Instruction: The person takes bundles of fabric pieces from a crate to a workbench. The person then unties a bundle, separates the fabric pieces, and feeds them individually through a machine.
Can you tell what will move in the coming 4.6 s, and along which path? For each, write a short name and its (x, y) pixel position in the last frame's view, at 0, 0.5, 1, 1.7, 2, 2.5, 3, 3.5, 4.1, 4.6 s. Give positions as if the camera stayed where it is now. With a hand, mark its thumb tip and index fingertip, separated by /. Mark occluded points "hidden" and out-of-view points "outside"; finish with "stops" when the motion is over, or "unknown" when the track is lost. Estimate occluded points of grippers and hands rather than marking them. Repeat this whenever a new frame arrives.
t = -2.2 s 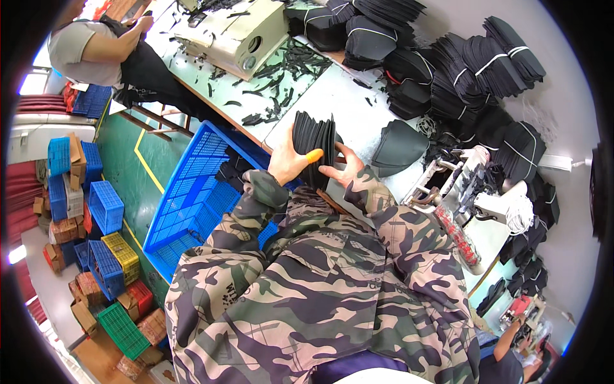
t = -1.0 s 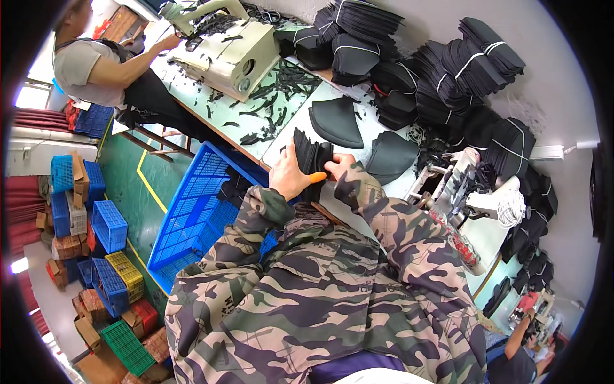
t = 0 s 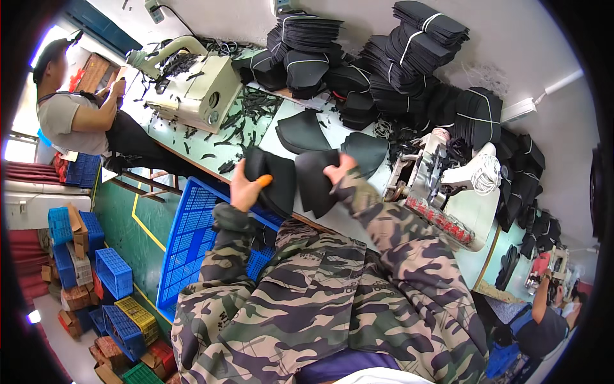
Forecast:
stack of black fabric pieces: (272, 180) (296, 172) (288, 174) (298, 176) (292, 176) (293, 174) (299, 173) (304, 175) (298, 174) (276, 179)
left hand: (271, 178)/(252, 158) (298, 182)/(277, 156) (289, 177)/(265, 153) (298, 178)/(281, 158) (295, 185)/(273, 167) (296, 186)/(277, 171) (311, 186)/(289, 168) (314, 189)/(289, 166) (308, 187)/(288, 170) (270, 179)/(260, 172)
right hand: (329, 167)/(328, 159) (311, 176)/(319, 170) (315, 186)/(327, 160) (305, 191)/(311, 175) (322, 164)/(327, 159) (298, 179)/(306, 176) (303, 176)/(310, 177) (318, 177)/(314, 178) (312, 179)/(313, 173) (369, 150)/(373, 135)

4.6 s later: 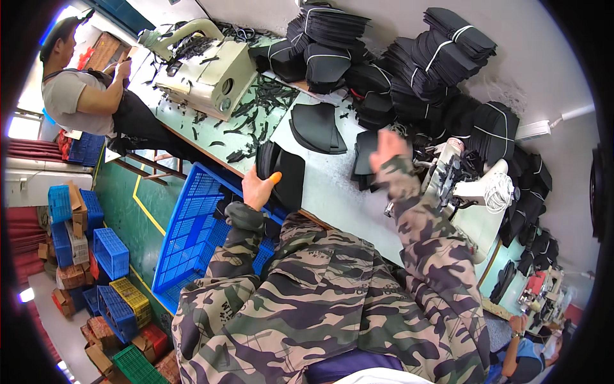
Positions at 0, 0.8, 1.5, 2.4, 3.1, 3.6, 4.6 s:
stack of black fabric pieces: (282, 175) (300, 173) (301, 171) (285, 168) (284, 185) stops
left hand: (276, 175)/(266, 167) (290, 178)/(291, 176) (305, 182)/(295, 173) (275, 168)/(275, 158) (277, 188)/(273, 175) (281, 188)/(277, 177) (274, 191)/(275, 177)
right hand: (377, 151)/(382, 136) (311, 185)/(316, 171) (309, 190)/(310, 179) (334, 136)/(336, 122) (303, 148)/(303, 145) (308, 131)/(309, 131) (324, 160)/(328, 167)

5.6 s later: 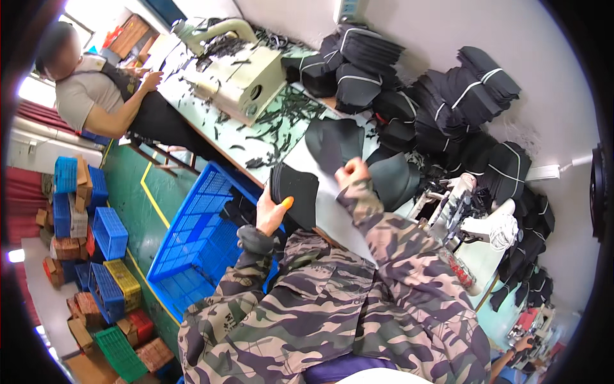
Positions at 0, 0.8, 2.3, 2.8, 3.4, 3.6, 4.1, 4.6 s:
stack of black fabric pieces: (296, 194) (311, 184) (336, 183) (336, 187) (341, 188) (339, 187) (337, 188) (324, 181)
left hand: (290, 201)/(283, 183) (323, 202)/(303, 184) (327, 190)/(326, 185) (328, 185)/(331, 185) (329, 186)/(332, 187) (326, 186)/(326, 187) (332, 188)/(325, 184) (319, 185)/(320, 182)
right hand: (341, 169)/(348, 169) (313, 188)/(320, 189) (318, 207)/(343, 179) (332, 204)/(346, 182) (339, 200)/(347, 188) (341, 196)/(343, 193) (340, 199)/(340, 196) (315, 198)/(324, 178)

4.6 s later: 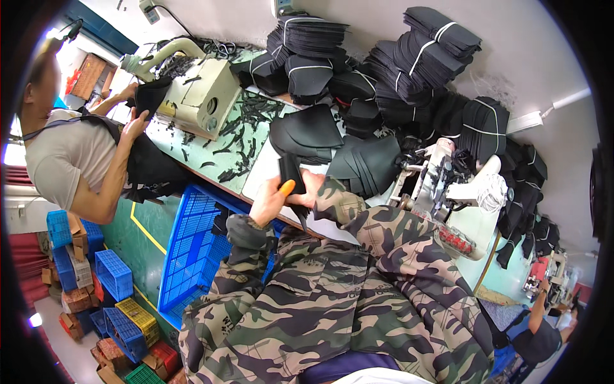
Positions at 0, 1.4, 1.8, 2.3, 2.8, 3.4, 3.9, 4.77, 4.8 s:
stack of black fabric pieces: (292, 180) (286, 130) (281, 139) stops
stack of black fabric pieces: (366, 164) (356, 163) (351, 160) (337, 201) (335, 207) (347, 198) (343, 204) stops
left hand: (290, 184)/(291, 180) (301, 140)/(296, 129) (340, 174)/(325, 170) (321, 212)/(322, 169) (323, 217)/(325, 176) (336, 210)/(339, 170) (327, 204)/(340, 186) (342, 208)/(338, 190) (344, 206)/(340, 192)
right hand: (289, 198)/(295, 175) (370, 170)/(387, 170) (351, 162)/(358, 175) (340, 218)/(350, 201) (342, 225)/(352, 203) (345, 211)/(364, 186) (339, 214)/(345, 191) (339, 220)/(354, 200) (342, 223)/(356, 204)

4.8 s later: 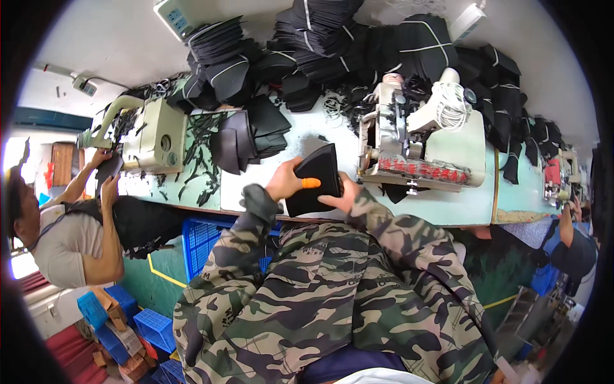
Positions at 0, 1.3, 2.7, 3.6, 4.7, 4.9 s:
stack of black fabric pieces: (315, 180) (397, 188) (385, 175) stops
clump of black fabric scraps: hidden (425, 117) (425, 117) (425, 117) (431, 113) (464, 202)
left hand: (317, 183)/(309, 171) (310, 176)/(295, 160) (325, 113)/(328, 111) (317, 169)/(312, 151) (338, 178)/(339, 178) (338, 179)/(340, 178)
right hand: (322, 199)/(331, 176) (379, 186)/(383, 183) (377, 189)/(381, 188) (394, 192)/(391, 196) (425, 127)/(424, 117) (463, 209)/(462, 198)

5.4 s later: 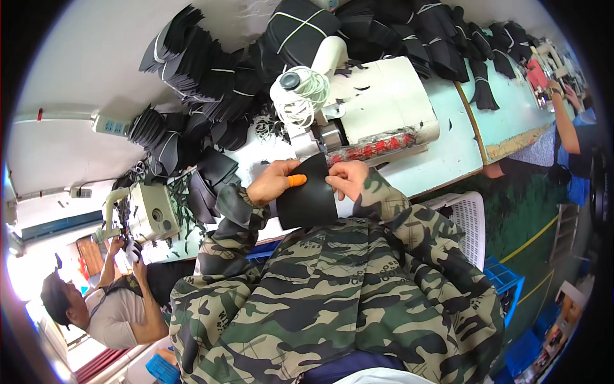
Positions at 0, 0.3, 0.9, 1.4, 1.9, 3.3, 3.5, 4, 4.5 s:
single black fabric piece: (307, 195) (302, 189) (299, 186) (338, 171) (397, 104) (397, 104) (397, 104) (397, 104) hidden
single black fabric piece: hidden hidden hidden hidden hidden (299, 185) (299, 186) (337, 170) (401, 105)
left hand: (306, 178)/(312, 175) (299, 165)/(301, 172) (302, 162)/(306, 166) (318, 147)/(318, 159) (277, 129)/(280, 136) (298, 165)/(301, 170) (302, 168)/(304, 173) (317, 146)/(315, 159) (283, 186)/(275, 174)
right hand: (328, 181)/(328, 182) (337, 163)/(338, 161) (350, 145)/(350, 139) (354, 157)/(359, 147) (389, 142)/(389, 132) (347, 157)/(348, 148) (348, 154)/(349, 145) (357, 159)/(362, 148) (374, 150)/(375, 140)

